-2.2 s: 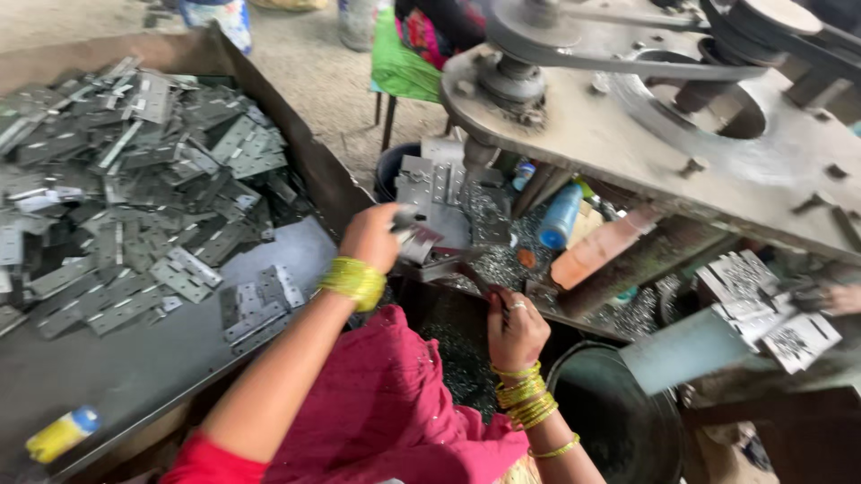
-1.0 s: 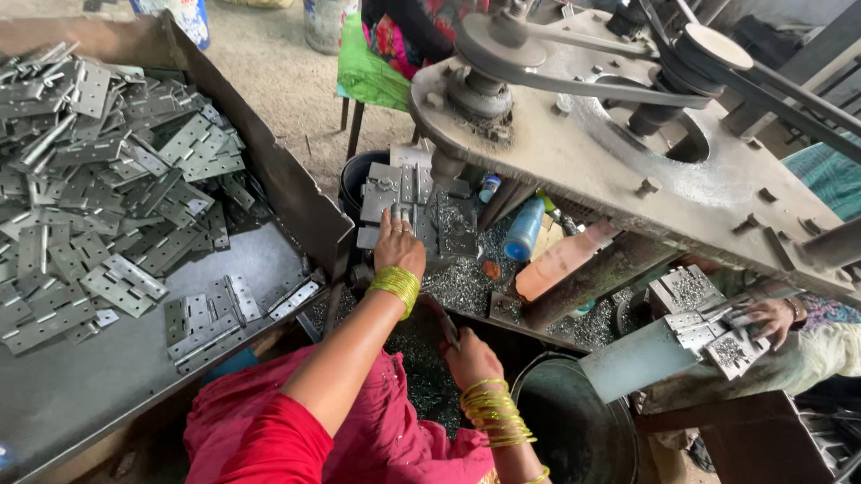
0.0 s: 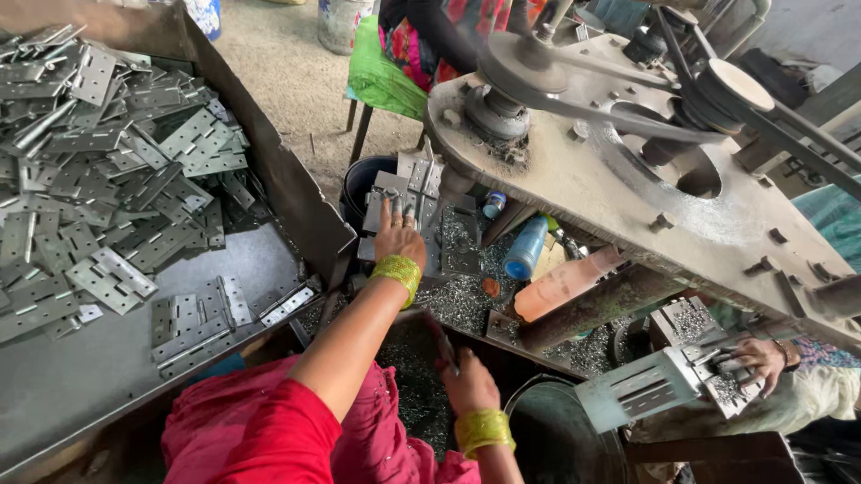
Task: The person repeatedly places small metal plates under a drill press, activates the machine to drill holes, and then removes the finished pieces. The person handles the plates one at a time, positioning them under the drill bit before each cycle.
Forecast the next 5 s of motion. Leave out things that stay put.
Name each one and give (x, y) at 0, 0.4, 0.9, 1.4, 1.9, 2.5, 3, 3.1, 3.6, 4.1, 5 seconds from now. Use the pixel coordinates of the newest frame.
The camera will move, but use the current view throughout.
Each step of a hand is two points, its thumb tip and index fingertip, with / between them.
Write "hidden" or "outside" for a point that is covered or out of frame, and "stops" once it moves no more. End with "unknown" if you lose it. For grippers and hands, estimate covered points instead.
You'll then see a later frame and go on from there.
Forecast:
bent metal lever handle: (436, 329) (443, 326) (447, 317) (476, 288) (452, 295) (452, 315) (452, 323) (442, 338) (441, 334) (440, 335) (448, 328)
steel hinge plate: (420, 186) (425, 178) (435, 163) (435, 163) (435, 163) (435, 163) (435, 163) hidden hidden hidden hidden
steel hinge plate: hidden hidden hidden (452, 213) (446, 241) (433, 230) (433, 231) (432, 229) (429, 215) (429, 203) (432, 189)
left hand: (410, 243)/(407, 232) (421, 231)/(417, 214) (435, 252)/(420, 236) (469, 238)/(461, 242) (453, 256)/(431, 256) (443, 254)/(427, 254) (436, 259)/(423, 258) (435, 261)/(420, 261) (435, 245)/(424, 245) (434, 237)/(425, 236) (439, 214)/(439, 194)
right hand: (442, 367)/(458, 364) (451, 366)/(464, 360) (466, 338)/(488, 316) (477, 295)/(488, 285) (462, 300)/(471, 296) (459, 334)/(481, 314) (456, 353)/(469, 350) (446, 369)/(459, 369) (446, 372)/(454, 370) (443, 373)/(456, 372) (452, 372)/(464, 371)

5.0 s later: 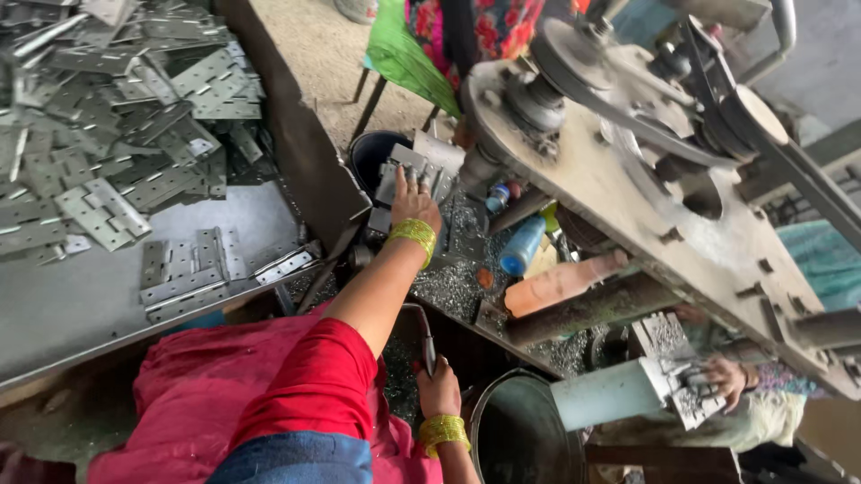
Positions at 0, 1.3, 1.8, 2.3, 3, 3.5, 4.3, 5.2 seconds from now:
bent metal lever handle: (422, 320) (438, 275) (441, 277) (442, 290) (432, 295) (434, 301) (426, 315) (437, 306)
steel hinge plate: hidden (199, 269) (296, 266) (426, 200) (433, 181) (435, 175) (444, 151) (444, 151)
left hand: (430, 202)/(434, 181) (195, 286)/(196, 267) (292, 264)/(291, 250) (435, 264)/(411, 239) (426, 233)/(415, 220) (422, 225)/(417, 219) (422, 221)/(421, 210) (424, 223)/(420, 212)
right hand: (420, 365)/(433, 365) (477, 293)/(479, 287) (465, 294)/(470, 291) (456, 320)/(455, 314) (431, 329)/(448, 314) (434, 335)/(448, 336) (419, 360)/(431, 359) (434, 339)/(451, 340)

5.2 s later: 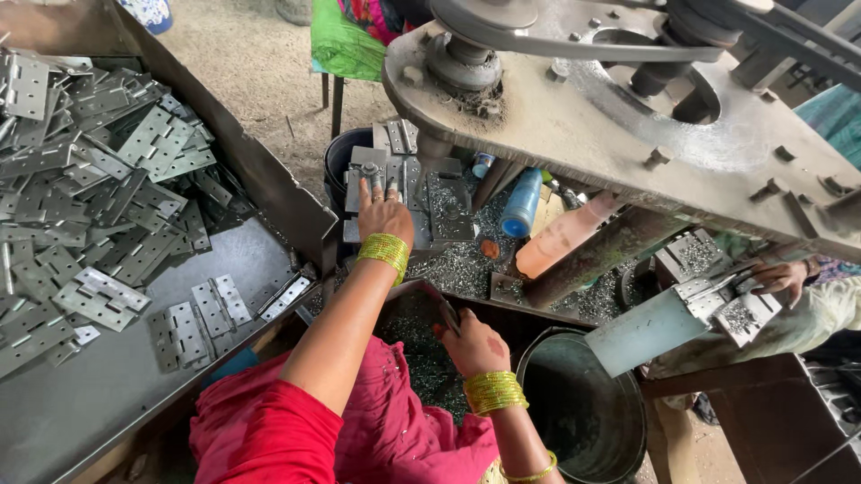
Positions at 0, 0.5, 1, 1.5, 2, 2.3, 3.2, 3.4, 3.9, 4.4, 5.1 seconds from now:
steel hinge plate: hidden hidden hidden hidden hidden hidden hidden hidden (405, 231) (413, 210) (402, 232)
left hand: (399, 217)/(394, 207) (402, 213)/(395, 203) (399, 217)/(394, 215) (399, 212)/(393, 203) (396, 217)/(393, 207) (397, 219)/(393, 210) (398, 215)/(392, 205) (398, 207)/(390, 195) (412, 260)/(392, 231) (434, 224)/(421, 213) (426, 250)/(397, 218)
right hand: (440, 332)/(460, 328) (448, 340)/(462, 329) (439, 337)/(460, 327) (438, 335)/(461, 327) (439, 339)/(461, 327) (439, 339)/(460, 329) (439, 341)/(460, 329) (443, 351)/(449, 349) (444, 315)/(460, 302) (448, 298)/(456, 289) (442, 300)/(451, 296)

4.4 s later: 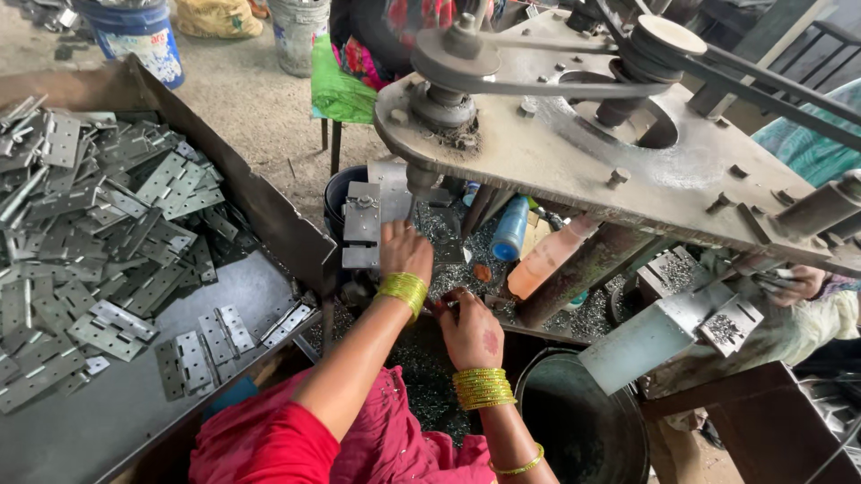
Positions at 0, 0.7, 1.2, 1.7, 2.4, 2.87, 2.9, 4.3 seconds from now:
bent metal lever handle: (433, 305) (427, 305) (428, 342) (427, 332) (426, 338) (427, 335) (428, 334) (416, 284)
steel hinge plate: (408, 231) (398, 251) (398, 241) (395, 230) (391, 219) (395, 212) (395, 211) hidden
steel hinge plate: (226, 333) (226, 333) (226, 333) (226, 333) (226, 333) (226, 333) (226, 333) (202, 346)
left hand: (428, 243)/(416, 234) (421, 268)/(393, 239) (410, 257)/(391, 241) (406, 248)/(390, 239) (389, 251)/(384, 241) (398, 240)/(392, 232) (399, 240)/(392, 233) (239, 345)/(215, 322)
right hand: (442, 307)/(450, 299) (436, 310)/(446, 307) (437, 363)/(448, 368) (440, 366)/(448, 362) (432, 385)/(447, 382) (433, 372)/(448, 368) (433, 374)/(448, 370) (448, 270)/(459, 267)

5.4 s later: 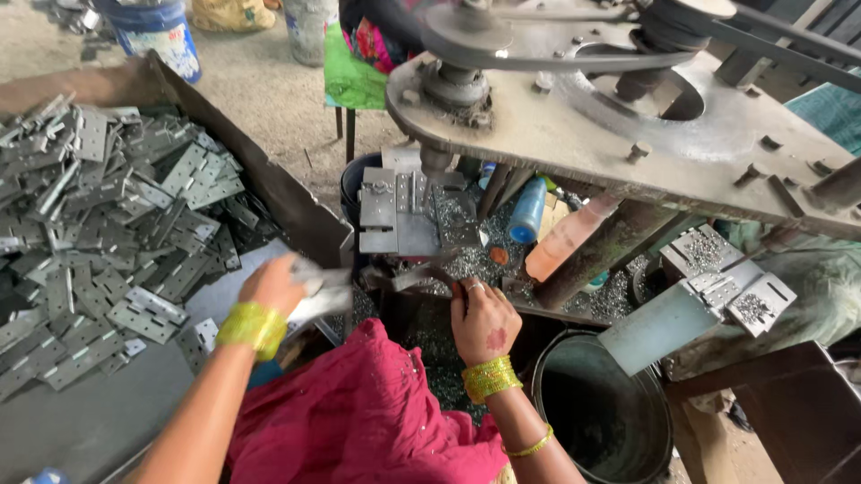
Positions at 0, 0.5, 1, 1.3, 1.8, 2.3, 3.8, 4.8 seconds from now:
bent metal lever handle: (439, 274) (449, 287) (447, 293) (449, 314) (445, 319) (450, 309) (453, 308) (453, 318)
steel hinge plate: (320, 289) (414, 218) (413, 199) (412, 199) (412, 190) (410, 184) (410, 167) (404, 155)
left hand: (317, 283)/(302, 267) (426, 262)/(407, 249) (424, 247)/(408, 238) (422, 247)/(406, 235) (426, 246)/(405, 232) (416, 235)/(406, 229) (413, 230)/(406, 222) (412, 215)/(404, 204)
right hand: (457, 287)/(464, 284) (462, 312)/(471, 301) (458, 331)/(473, 311) (456, 348)/(468, 339) (454, 354)/(466, 350) (456, 338)/(472, 333) (459, 337)/(472, 332) (458, 349)/(474, 343)

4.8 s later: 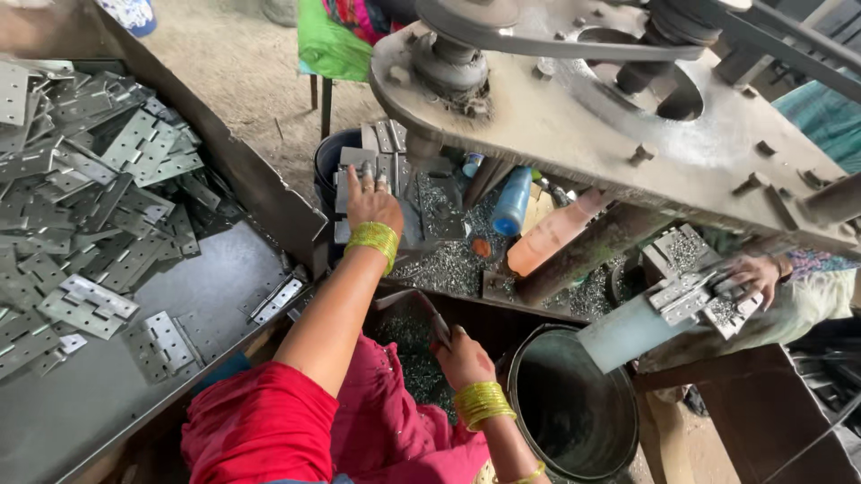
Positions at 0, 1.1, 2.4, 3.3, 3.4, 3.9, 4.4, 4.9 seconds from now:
bent metal lever handle: (430, 311) (422, 286) (422, 287) (426, 296) (426, 297) (429, 299) (430, 298) (429, 305)
steel hinge plate: hidden hidden (397, 222) (394, 212) (394, 211) (394, 207) (390, 201) (389, 196)
left hand: (390, 201)/(383, 188) (409, 239)/(413, 223) (414, 244)/(387, 225) (398, 229)/(386, 212) stops
right hand: (434, 344)/(451, 337) (445, 291)/(451, 284) (430, 306)/(441, 295) (427, 324)/(449, 303) (431, 330)/(448, 311) (436, 332)/(451, 329) stops

